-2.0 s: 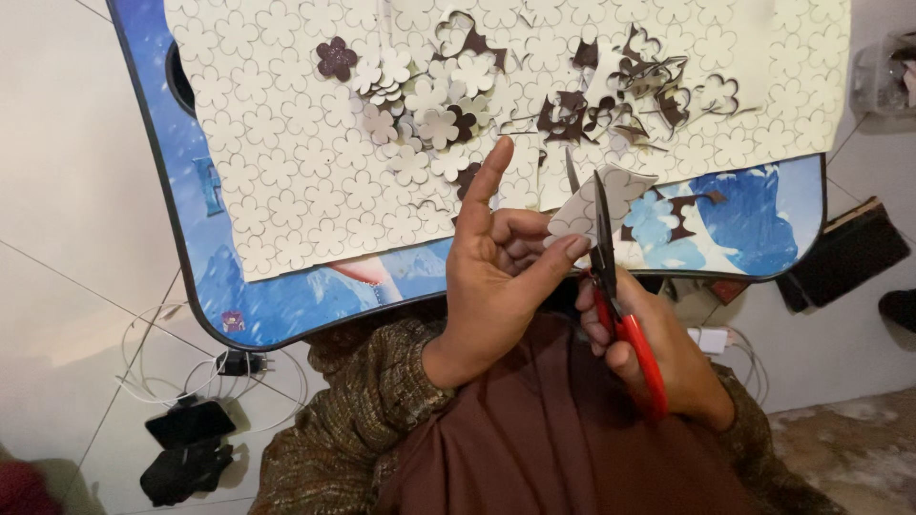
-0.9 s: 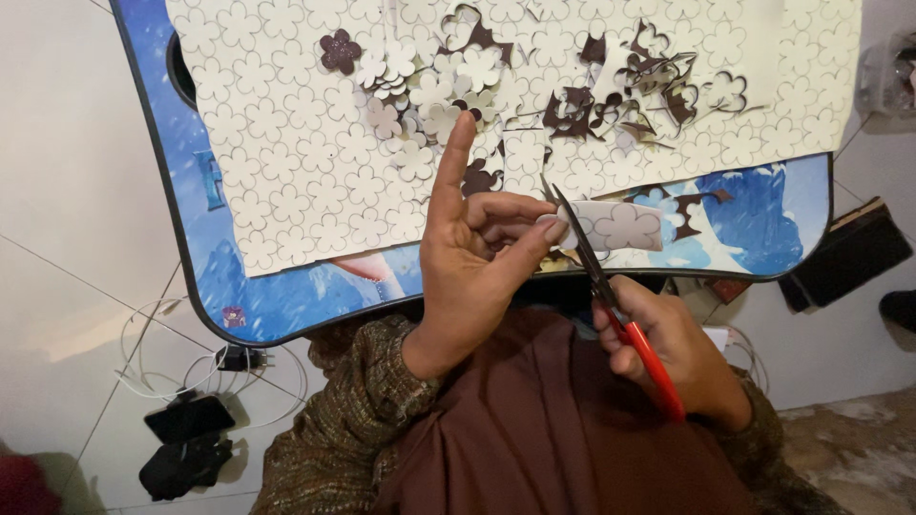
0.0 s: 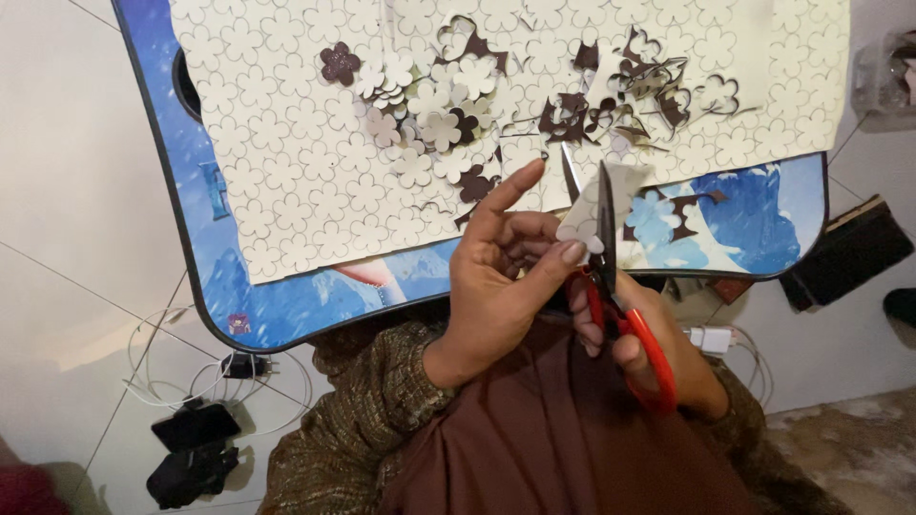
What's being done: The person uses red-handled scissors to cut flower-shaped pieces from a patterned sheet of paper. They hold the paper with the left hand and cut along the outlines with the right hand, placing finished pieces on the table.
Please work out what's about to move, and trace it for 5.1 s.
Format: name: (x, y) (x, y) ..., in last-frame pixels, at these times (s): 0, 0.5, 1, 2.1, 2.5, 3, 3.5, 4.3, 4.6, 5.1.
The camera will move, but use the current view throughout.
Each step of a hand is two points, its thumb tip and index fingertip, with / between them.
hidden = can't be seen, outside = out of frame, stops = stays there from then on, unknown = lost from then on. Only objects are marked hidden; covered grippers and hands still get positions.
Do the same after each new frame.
red-handled scissors: (605, 282) (629, 290) (656, 319) (641, 296) (650, 305) (647, 307) (634, 311) (643, 308) (640, 310) (663, 311)
flower-patterned paper strip: (598, 207) (599, 213) (643, 267) (633, 247) (634, 249) (641, 265) (640, 276) (628, 269) (626, 271) (664, 282)
left hand: (569, 259)/(536, 180) (604, 259)/(569, 177) (632, 295)/(612, 228) (599, 266)/(573, 195) (594, 256)/(565, 192) (618, 283)/(585, 212) (603, 289)/(569, 219) (606, 270)/(570, 207) (604, 267)/(564, 206) (636, 286)/(607, 223)
right hand: (632, 352)/(575, 307) (657, 361)/(600, 313) (681, 366)/(622, 302) (673, 351)/(625, 323) (681, 363)/(644, 340) (666, 355)/(627, 320) (654, 358)/(620, 331) (660, 353)/(641, 335) (655, 353)/(642, 337) (688, 355)/(641, 324)

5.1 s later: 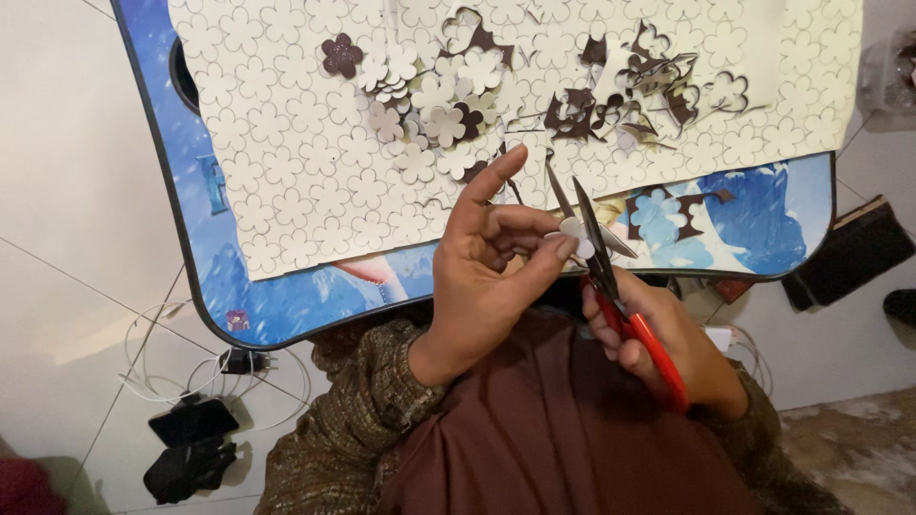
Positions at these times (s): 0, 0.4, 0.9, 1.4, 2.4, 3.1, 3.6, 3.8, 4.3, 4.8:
red-handled scissors: (605, 283) (606, 280) (603, 283) (603, 288) (597, 287) (589, 289) (590, 291) (593, 285) (624, 269) (635, 257)
flower-patterned paper strip: (601, 239) (616, 226) (618, 228) (616, 245) (606, 252) (585, 252) (571, 260) (544, 276) (543, 256) (555, 241)
left hand: (563, 246)/(518, 155) (580, 259)/(558, 191) (587, 266)/(571, 220) (582, 265)/(567, 227) (569, 271)/(560, 231) (553, 264)/(541, 225) (552, 262)/(540, 223) (546, 255)/(531, 218) (511, 209)/(470, 172) (564, 263)/(559, 232)
right hand: (633, 347)/(583, 304) (634, 343)/(580, 308) (614, 341)/(579, 304) (622, 339)/(576, 293) (617, 333)/(582, 309) (606, 334)/(588, 317) (597, 334)/(592, 320) (595, 322)/(592, 314) (651, 292)/(607, 293) (672, 281)/(622, 291)

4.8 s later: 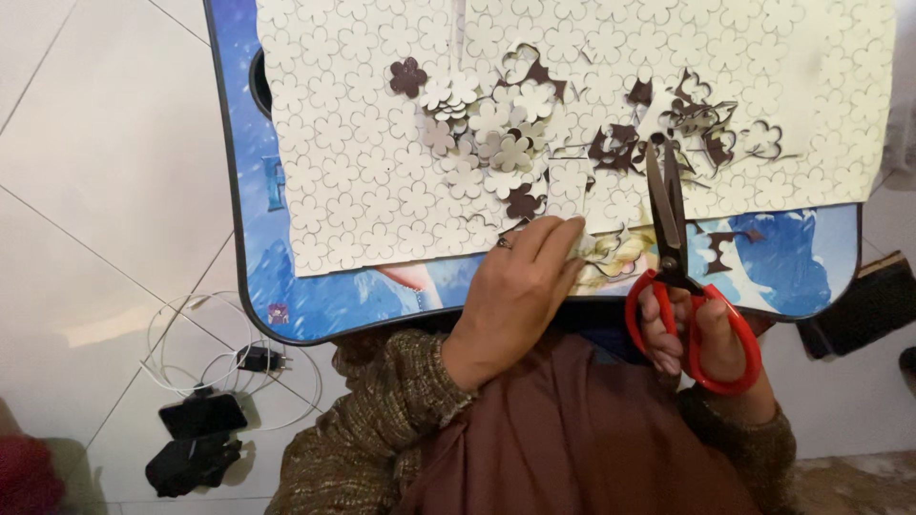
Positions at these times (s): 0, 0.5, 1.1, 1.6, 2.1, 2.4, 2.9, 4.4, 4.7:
red-handled scissors: (673, 272) (648, 296) (635, 304) (629, 299) (626, 298) (624, 301) (621, 300) (627, 309) (621, 313)
flower-patterned paper strip: (572, 236) (563, 200) (578, 208) (593, 247) (588, 244) (584, 247) (582, 239) (588, 247) (586, 247)
left hand: (582, 268)/(578, 225) (559, 202)/(558, 165) (552, 226)/(518, 163) (577, 253)/(560, 211) (584, 265)/(536, 186) (580, 264)/(531, 172) (574, 262)/(509, 163) (575, 269)/(524, 165) (569, 266)/(516, 162)
right hand: (727, 304)/(652, 315) (665, 351)/(624, 327) (654, 366)/(604, 324) (644, 365)/(594, 316) (649, 374)/(594, 318) (645, 377)/(602, 330) (637, 373)/(608, 339) (649, 383)/(619, 351) (646, 390)/(622, 358)

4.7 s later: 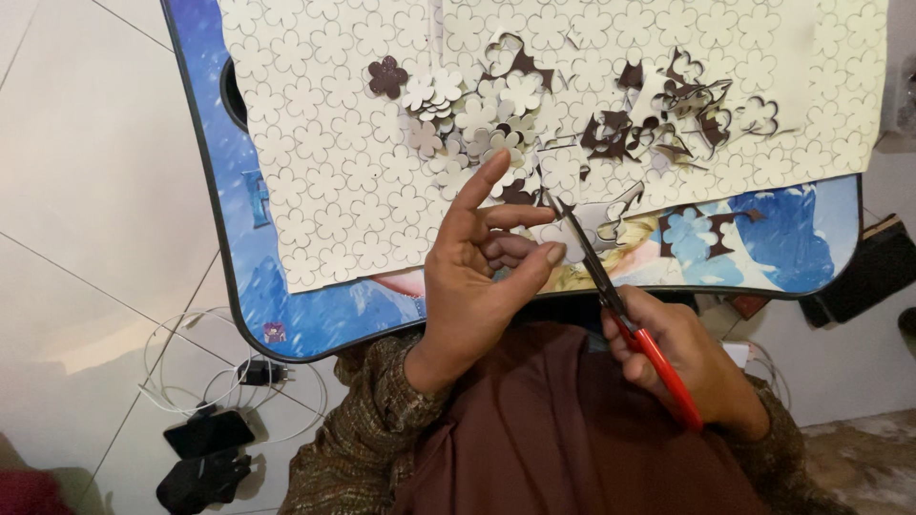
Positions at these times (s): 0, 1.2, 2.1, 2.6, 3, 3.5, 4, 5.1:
red-handled scissors: (608, 293) (609, 290) (615, 291) (620, 289) (614, 290) (609, 295) (613, 281) (624, 281)
flower-patterned paper strip: (570, 235) (580, 245) (587, 253) (591, 258) (580, 256) (567, 254) (566, 236) (585, 238)
left hand: (555, 253)/(498, 157) (581, 266)/(545, 184) (582, 258)/(551, 194) (589, 266)/(560, 194) (573, 263)/(543, 190) (558, 256)/(528, 184) (571, 252)/(517, 173) (584, 256)/(546, 178)
right hand: (633, 364)/(612, 335) (649, 352)/(582, 319) (644, 352)/(581, 294) (651, 353)/(589, 306) (645, 354)/(596, 319) (647, 359)/(609, 337) (643, 356)/(605, 325) (657, 359)/(612, 320)

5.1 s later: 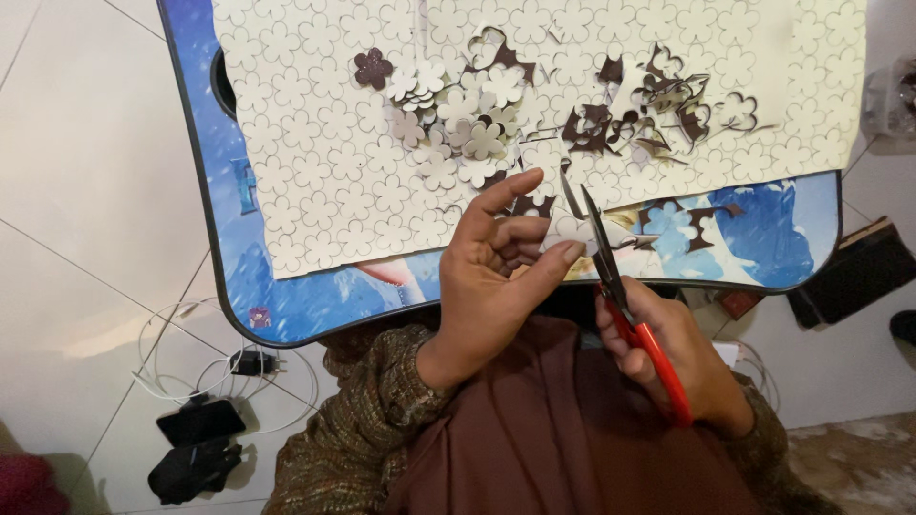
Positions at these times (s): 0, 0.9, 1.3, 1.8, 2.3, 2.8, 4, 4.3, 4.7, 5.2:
red-handled scissors: (610, 279) (600, 297) (603, 282) (600, 279) (599, 275) (599, 274) (622, 283) (617, 282) (616, 289) (637, 274)
flower-patterned paper strip: (571, 235) (560, 235) (574, 237) (572, 238) (577, 237) (572, 236) (588, 249) (581, 249) (565, 230) (548, 219)
left hand: (570, 252)/(534, 175) (543, 235)/(504, 165) (574, 258)/(549, 193) (575, 252)/(566, 220) (580, 258)/(570, 232) (575, 249)/(565, 217) (577, 258)/(573, 211) (568, 254)/(562, 207) (555, 237)/(542, 190) (542, 231)/(533, 194)
right hand: (637, 355)/(599, 319) (618, 363)/(605, 340) (629, 351)/(577, 311) (628, 350)/(572, 304) (618, 347)/(564, 278) (619, 346)/(572, 305) (659, 356)/(601, 324) (657, 355)/(610, 337) (649, 358)/(614, 337) (612, 331)/(639, 289)

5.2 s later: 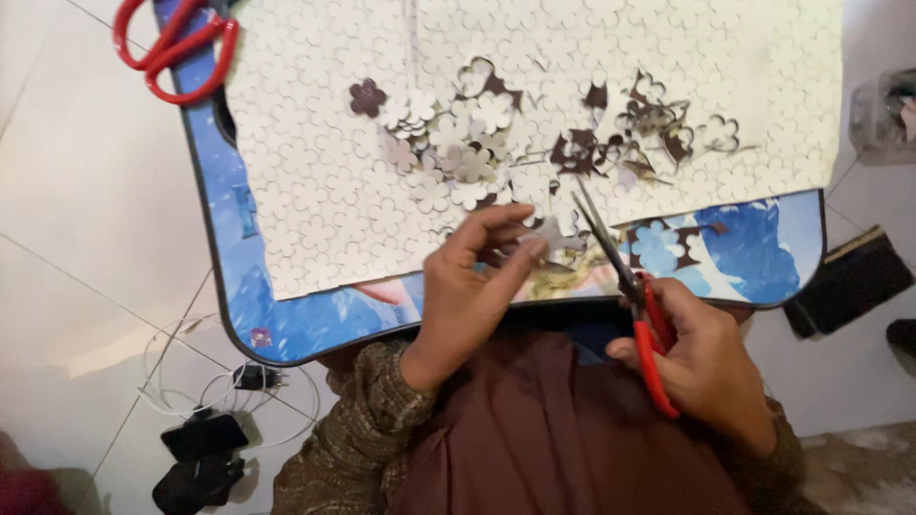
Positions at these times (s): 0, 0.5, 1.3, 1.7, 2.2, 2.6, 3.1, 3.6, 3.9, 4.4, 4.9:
red-handled scissors: (631, 289) (607, 237) (611, 200) (613, 203) (619, 203) (622, 198) (618, 200) (616, 201) (615, 201) (671, 212) (703, 195)
large red-handled scissors: (200, 11) (200, 11) (200, 11) (236, 13) outside (387, 33) (432, 72) (448, 81) (449, 85) (422, 115) (447, 133)
flower-patterned paper strip: (541, 237) (526, 214) hidden hidden hidden hidden hidden hidden hidden hidden hidden
left hand: (536, 249)/(526, 213) (520, 227)/(521, 200) (483, 199)/(481, 169) (219, 62)/(186, 23) (246, 67)/(245, 39) (339, 140)/(458, 123) (363, 161)/(494, 146) (383, 170)/(502, 156) (394, 170)/(497, 156) (450, 210)/(447, 141) (465, 207)/(432, 145)
right hand: (608, 345)/(634, 304) (596, 275)/(634, 240) (604, 242)/(642, 200) (605, 243)/(645, 200) (606, 237)/(650, 202) (606, 234)/(652, 202) (606, 236)/(650, 200) (606, 238)/(650, 201) (603, 237)/(647, 200) (653, 246)/(657, 222) (755, 232)/(654, 238)

